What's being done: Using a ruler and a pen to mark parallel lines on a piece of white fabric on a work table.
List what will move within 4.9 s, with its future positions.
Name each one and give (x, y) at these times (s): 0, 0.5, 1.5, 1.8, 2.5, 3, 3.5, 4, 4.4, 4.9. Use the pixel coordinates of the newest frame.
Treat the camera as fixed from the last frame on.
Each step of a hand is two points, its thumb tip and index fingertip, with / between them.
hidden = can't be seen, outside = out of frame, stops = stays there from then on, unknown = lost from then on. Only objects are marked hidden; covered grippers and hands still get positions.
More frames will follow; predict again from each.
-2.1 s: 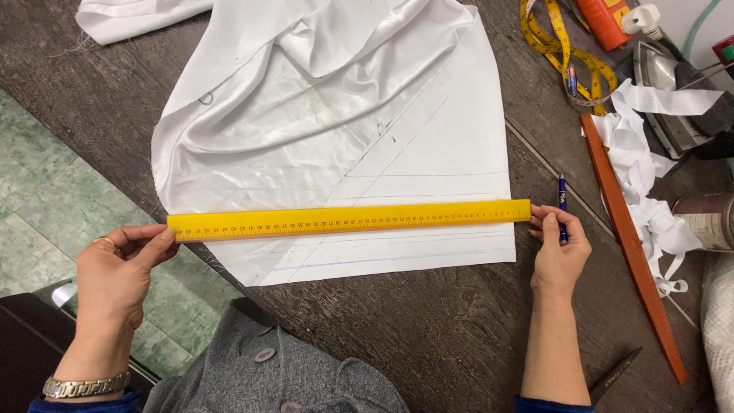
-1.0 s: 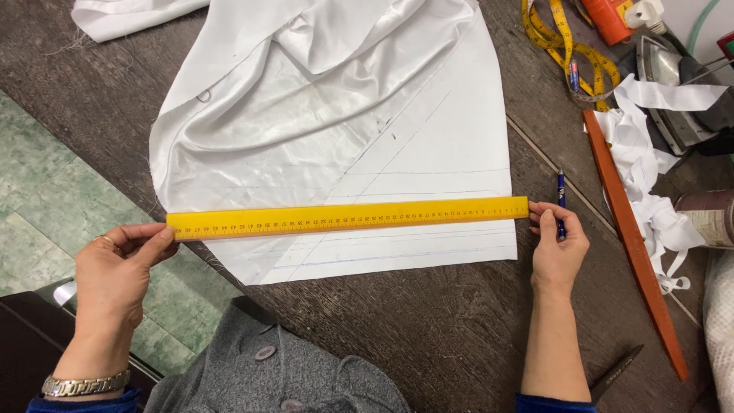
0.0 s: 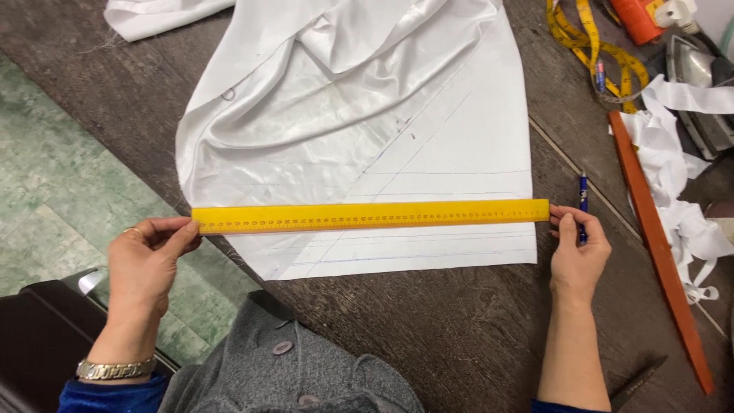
blue pen: (583, 206) (583, 206) (583, 207) (584, 208) (375, 233) (485, 216) (332, 246) (265, 267) (251, 268) (250, 266)
left hand: (196, 223)/(192, 222) (197, 224)/(192, 224) (197, 224)/(192, 225) (201, 226)/(190, 223) (246, 225)/(263, 231) (249, 227)/(268, 233) (250, 226)/(279, 228) (240, 227)/(281, 230) (231, 226)/(279, 230) (230, 225)/(281, 229)
right hand: (567, 215)/(558, 211) (566, 215)/(558, 212) (567, 215)/(559, 212) (569, 215)/(562, 212) (392, 239)/(378, 222) (469, 227)/(459, 206) (349, 265)/(334, 248) (269, 285)/(258, 266) (251, 286)/(239, 266) (249, 284)/(238, 266)

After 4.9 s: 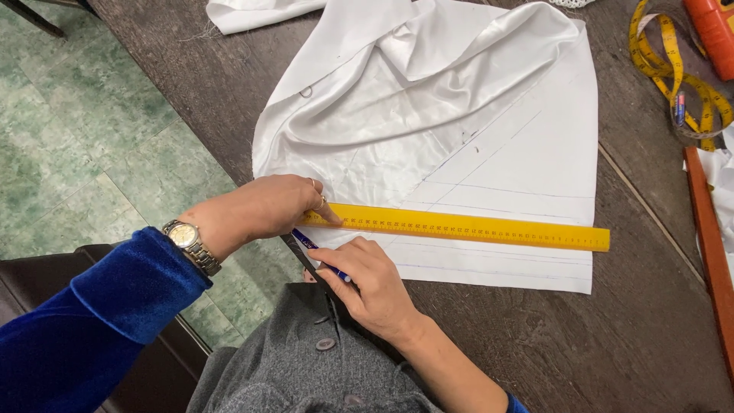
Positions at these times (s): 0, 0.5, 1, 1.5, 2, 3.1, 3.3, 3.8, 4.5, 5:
yellow plastic ruler: (436, 225) (436, 224) (435, 224) (434, 224) (433, 224) (431, 223) (432, 223) (431, 223) (423, 222) (421, 219)
blue pen: (321, 255) (341, 256) (374, 257) (369, 255) (391, 255) (398, 254) (413, 254) (414, 255) (651, 248) (683, 277)
left hand: (293, 213)/(338, 223) (293, 213)/(338, 223) (317, 218)/(341, 224) (323, 219)/(349, 229) (321, 215)/(352, 228) (341, 221)/(362, 230) (340, 218)/(369, 230) (334, 212)/(370, 230) (337, 216)/(369, 228) (347, 218)/(362, 229)
right hand: (319, 272)/(310, 254) (341, 273)/(333, 254) (371, 272)/(366, 254) (367, 272)/(361, 252) (389, 272)/(384, 254) (395, 272)/(391, 252) (410, 272)/(406, 255) (410, 271)/(406, 256) (629, 272)/(631, 255) (642, 290)/(642, 282)

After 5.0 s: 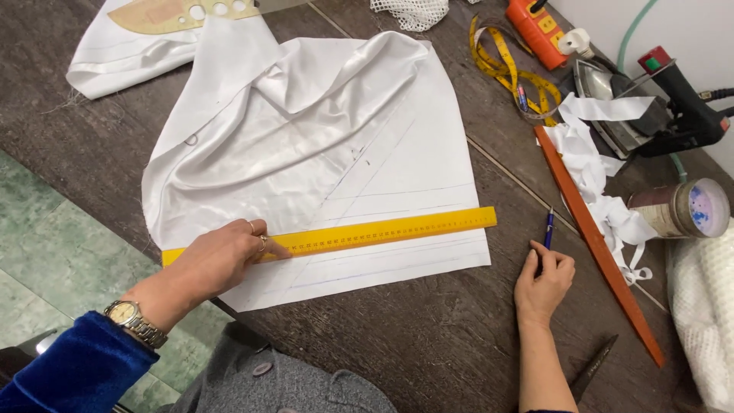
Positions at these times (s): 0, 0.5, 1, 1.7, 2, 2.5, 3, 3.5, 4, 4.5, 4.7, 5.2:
blue pen: (548, 235) (544, 239) (543, 233) (542, 233) (543, 232) (534, 239) stops
left hand: (259, 254)/(279, 261) (264, 254)/(286, 258) (268, 246)/(281, 251) (268, 247)/(292, 249) (268, 248)/(291, 251) (264, 252)/(286, 252) (264, 254)/(282, 254) (251, 252)/(275, 253) (250, 253)/(284, 255) (250, 257)/(281, 252) (248, 258)/(284, 254) (244, 260)/(284, 252)
right hand: (535, 254)/(533, 246) (531, 252)/(533, 243) (533, 252)/(533, 241) (534, 253)/(533, 243) (534, 253)/(534, 244) (518, 245)/(510, 227) (476, 235)/(468, 222) (475, 233)/(465, 226) stops

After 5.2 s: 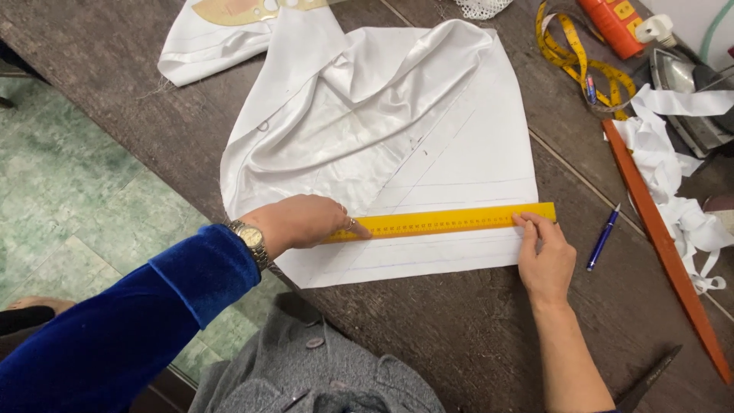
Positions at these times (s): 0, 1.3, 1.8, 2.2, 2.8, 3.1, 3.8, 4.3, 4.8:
blue pen: (603, 237) (618, 231) (615, 234) (612, 229) (611, 227) (616, 228) (653, 235) (645, 229) (627, 237)
left hand: (310, 238)/(346, 233) (323, 219)/(373, 234) stops
right hand: (532, 222)/(522, 216) (596, 240)/(610, 232) (599, 248)/(617, 238) (601, 251)/(615, 239) (601, 248)/(610, 239) (617, 251)/(621, 235) (672, 233)/(661, 231) (649, 236)/(643, 226) (618, 243)/(612, 233)

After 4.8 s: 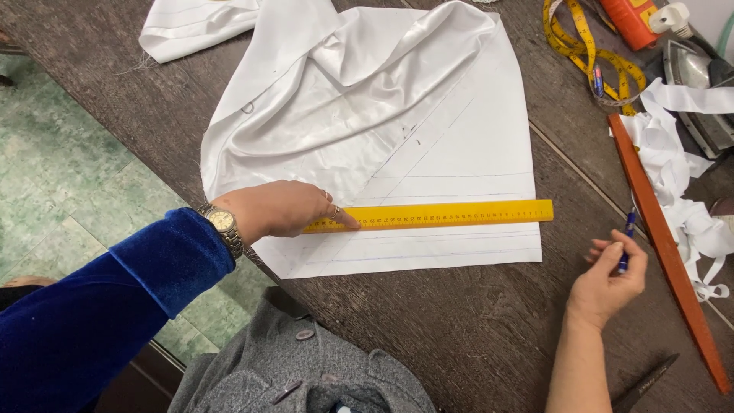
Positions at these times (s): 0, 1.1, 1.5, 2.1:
yellow plastic ruler: (387, 217) (388, 216) (389, 217) (403, 219)
blue pen: (627, 239) (600, 229) (595, 236) (595, 236)
left hand: (305, 211)/(356, 225) (310, 215)/(360, 225) (297, 227)/(346, 222) (310, 217)/(354, 226)
right hand: (618, 245)/(612, 235) (584, 247)/(585, 239) (605, 268)/(606, 260) outside

